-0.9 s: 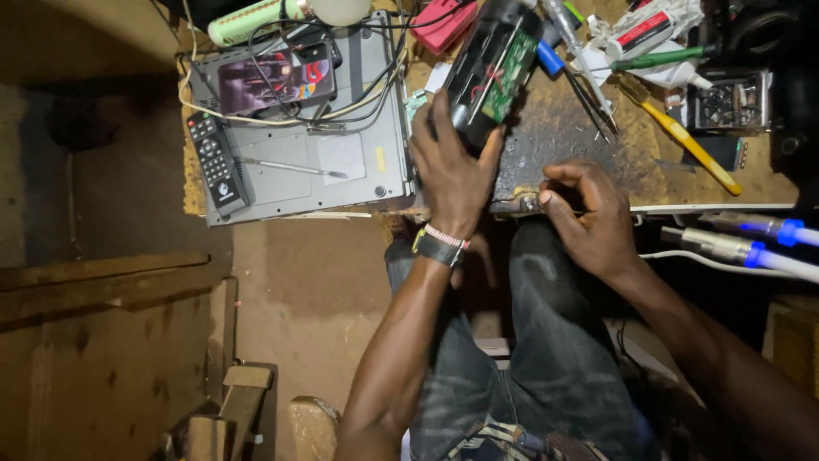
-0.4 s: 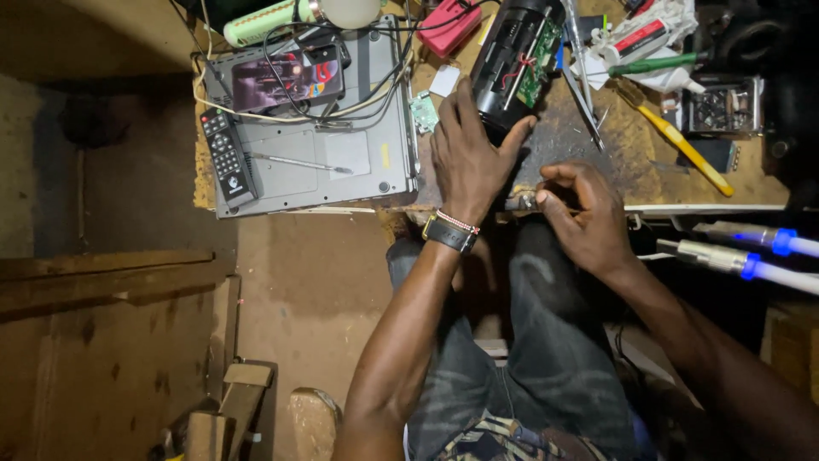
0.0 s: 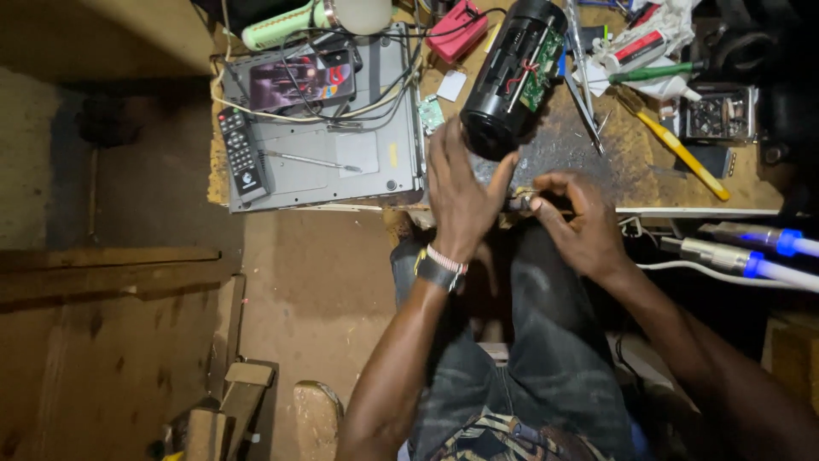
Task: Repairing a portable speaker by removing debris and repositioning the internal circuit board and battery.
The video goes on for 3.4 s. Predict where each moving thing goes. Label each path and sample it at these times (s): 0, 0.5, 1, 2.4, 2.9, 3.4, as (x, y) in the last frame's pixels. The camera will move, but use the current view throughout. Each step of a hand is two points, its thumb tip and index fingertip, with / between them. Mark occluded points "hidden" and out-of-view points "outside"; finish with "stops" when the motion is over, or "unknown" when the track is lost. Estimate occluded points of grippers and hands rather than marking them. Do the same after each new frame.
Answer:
left hand: (515, 157)/(452, 114) (415, 320)/(405, 311) (427, 335)/(414, 320) (358, 383)/(345, 376) (346, 388)/(333, 383) (341, 392)/(330, 386)
right hand: (534, 199)/(537, 175) (571, 451)/(552, 403) outside unknown

